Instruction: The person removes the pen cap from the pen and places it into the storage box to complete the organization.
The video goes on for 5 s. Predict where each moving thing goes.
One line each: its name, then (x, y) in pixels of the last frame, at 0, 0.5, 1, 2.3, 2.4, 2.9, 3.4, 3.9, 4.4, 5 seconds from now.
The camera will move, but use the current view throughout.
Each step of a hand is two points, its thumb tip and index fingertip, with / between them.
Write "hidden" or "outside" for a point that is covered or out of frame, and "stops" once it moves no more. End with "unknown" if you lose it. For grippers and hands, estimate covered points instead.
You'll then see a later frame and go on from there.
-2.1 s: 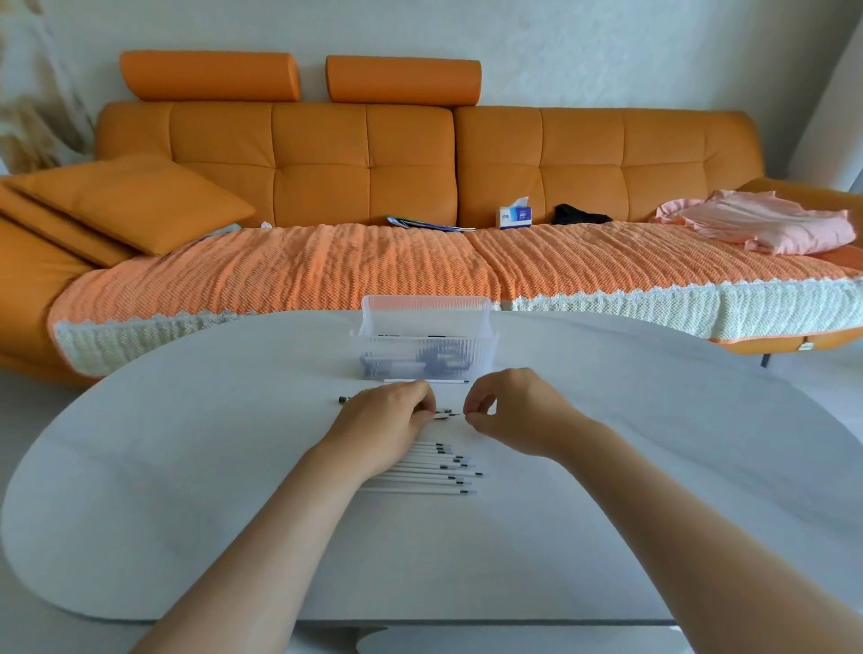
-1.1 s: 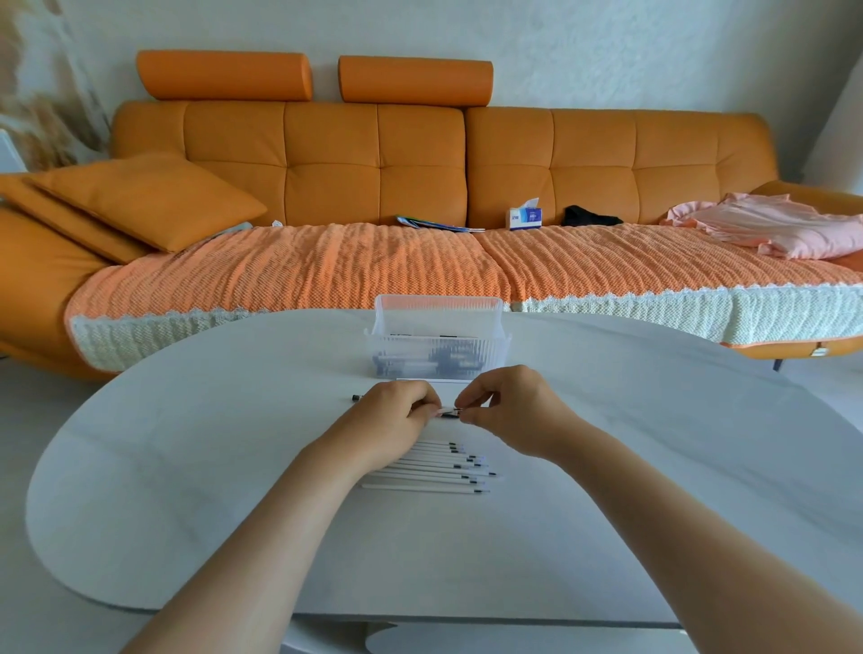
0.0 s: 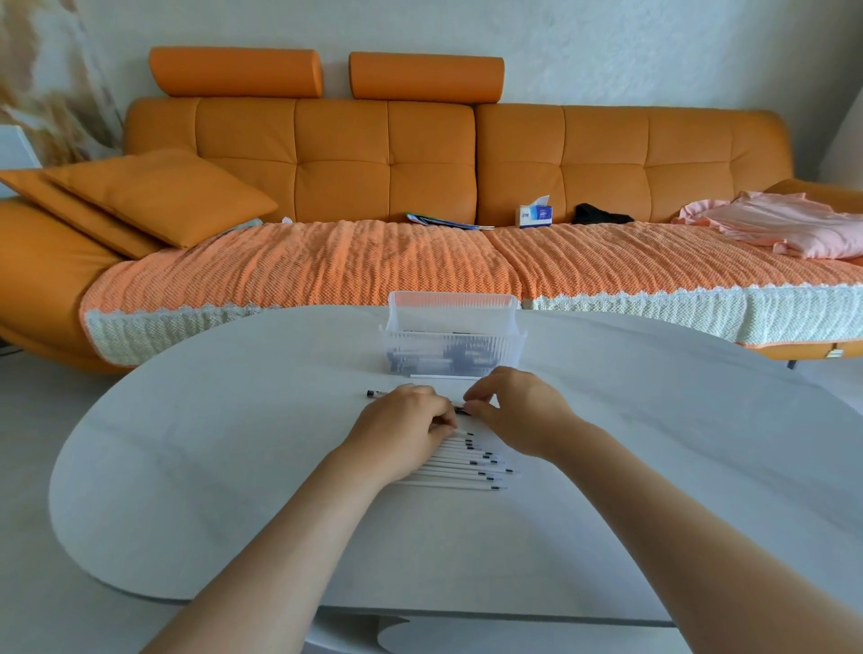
clear pen barrel with black grip: (376, 395) (438, 397) (454, 399) (433, 396) (443, 403) (452, 403) (448, 399) (442, 401) (458, 403) (437, 395)
pen cap with black clip: (465, 411) (468, 400) (489, 403) (497, 415) (493, 415) (502, 429) stops
left hand: (456, 420)/(457, 421) (431, 395)/(438, 374) (459, 401)/(454, 392) (443, 397)/(438, 395) (451, 403)/(442, 397) (457, 403)/(454, 401) (453, 400)/(452, 398) (449, 400)/(451, 396) (455, 394)/(456, 396) (431, 389)/(433, 395)
right hand: (467, 397)/(463, 399) (476, 394)/(476, 392) (477, 399)/(465, 406) (503, 419)/(493, 405) (496, 421)/(489, 413) (491, 404)/(476, 397) (481, 394)/(476, 407) (471, 401)/(472, 414) (468, 419)/(479, 394) (494, 394)/(492, 396)

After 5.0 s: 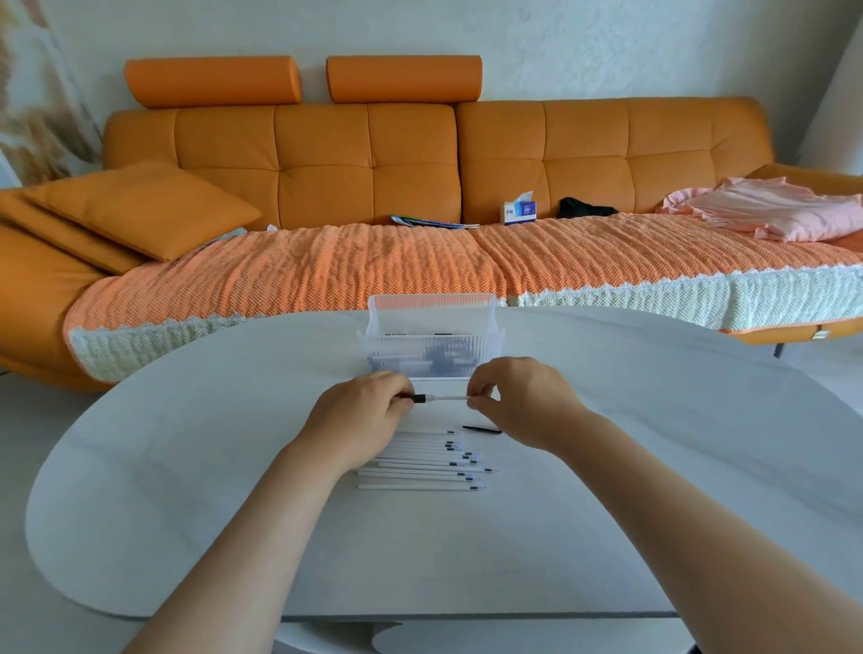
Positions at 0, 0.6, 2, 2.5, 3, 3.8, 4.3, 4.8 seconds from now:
clear pen barrel with black grip: (414, 398) (425, 400) (405, 412) (405, 389) (407, 385) (396, 389) (414, 400) (417, 404)
white pen refill: (446, 398) (449, 404) (431, 429) stops
white pen refill: (437, 379) (437, 379) (437, 379) (436, 382) (439, 392) (447, 382) (447, 393) hidden
left hand: (408, 392)/(410, 398) (429, 410)/(432, 401) (412, 411)/(415, 407) (407, 393)/(411, 376) (417, 384)/(414, 383) (407, 387)/(416, 380) (425, 399)/(432, 393) (438, 398)/(437, 404)
right hand: (471, 393)/(470, 396) (461, 402)/(462, 403) (463, 381)/(459, 379) (447, 374)/(447, 380) (467, 385)/(455, 391) (491, 378)/(477, 382) (467, 402)/(437, 373) (447, 404)/(444, 402)

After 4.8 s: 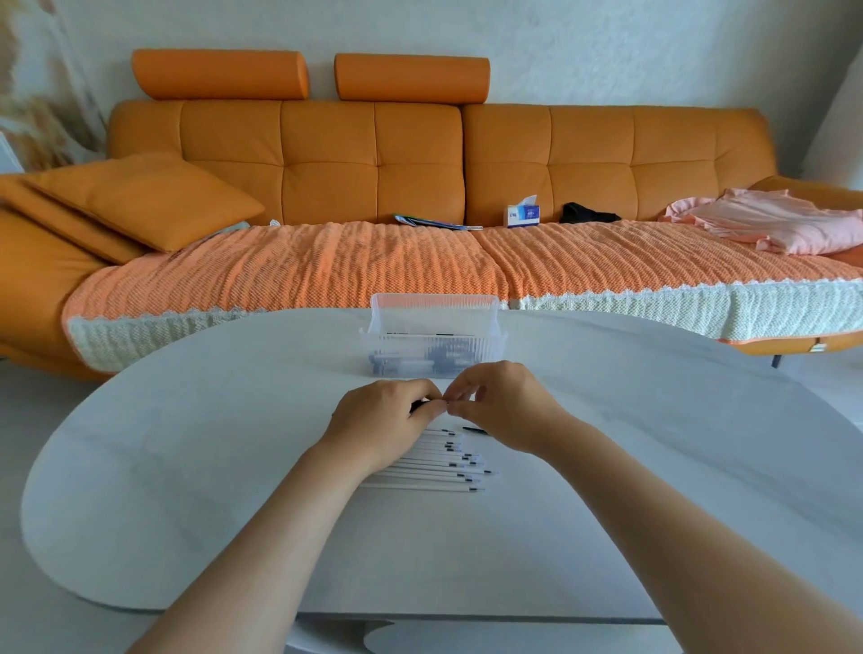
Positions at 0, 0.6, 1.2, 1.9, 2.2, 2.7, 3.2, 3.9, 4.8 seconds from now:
silver pen tip cone: (497, 406) (497, 406) (497, 406) (497, 406) (497, 406) (500, 407) (472, 395) (448, 400) hidden
right hand: (448, 405)/(445, 403) (450, 399)/(445, 403) (454, 387)/(449, 397) (483, 391)/(470, 393) (507, 394)/(489, 393) (503, 401)/(492, 402) (478, 393)/(475, 392) (452, 398)/(447, 396) (449, 397)/(451, 416)

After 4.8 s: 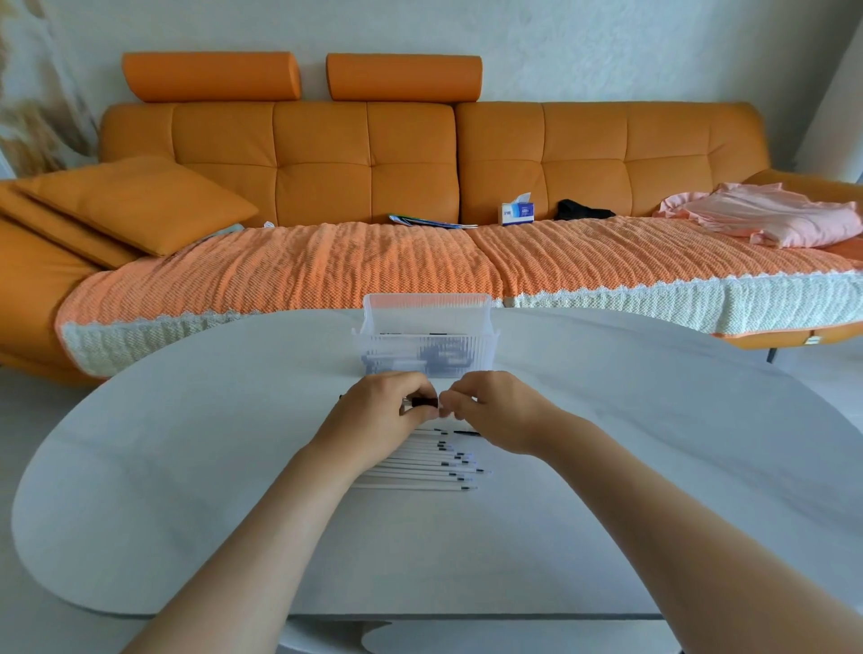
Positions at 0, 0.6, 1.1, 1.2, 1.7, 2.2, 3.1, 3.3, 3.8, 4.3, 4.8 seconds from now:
clear pen barrel with black grip: (418, 402) (422, 399) (415, 401) (415, 401) (427, 404) (440, 403) (409, 386) (403, 372) (416, 330) hidden hidden
pen cap with black clip: (469, 432) (469, 432) (469, 432) (469, 432) (481, 402) (475, 400) (445, 386) (432, 371) hidden hidden hidden
left hand: (439, 409)/(433, 406) (431, 403)/(440, 398) (424, 401)/(431, 403) (425, 403)/(431, 403) (435, 407)/(442, 406) (438, 403)/(445, 409) (398, 386)/(400, 388) (390, 371)/(390, 347) (393, 375)/(384, 323) (397, 372)/(392, 324) (424, 406)/(428, 403)
right hand: (440, 396)/(442, 416) (443, 398)/(449, 404) (470, 403)/(471, 405) (472, 417)/(474, 419) (478, 404)/(479, 399) (459, 400)/(459, 401) (442, 381)/(426, 372) (445, 367)/(423, 362) (448, 315)/(428, 324) (442, 336)/(420, 325) (470, 402)/(458, 398)

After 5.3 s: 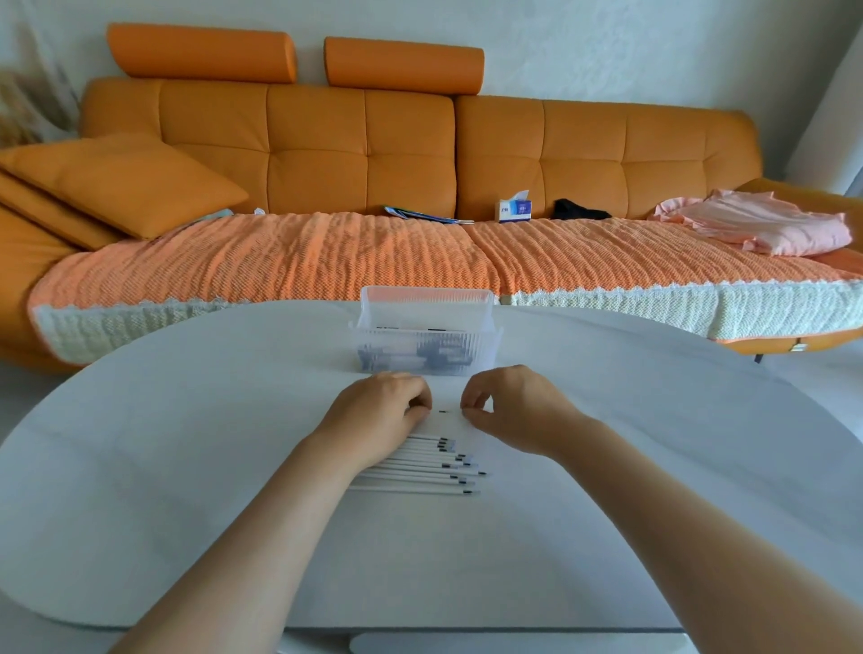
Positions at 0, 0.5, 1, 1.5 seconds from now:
right hand: (469, 410)/(465, 411) (455, 403)/(450, 401) (446, 404)/(441, 400) (449, 419)/(452, 428)

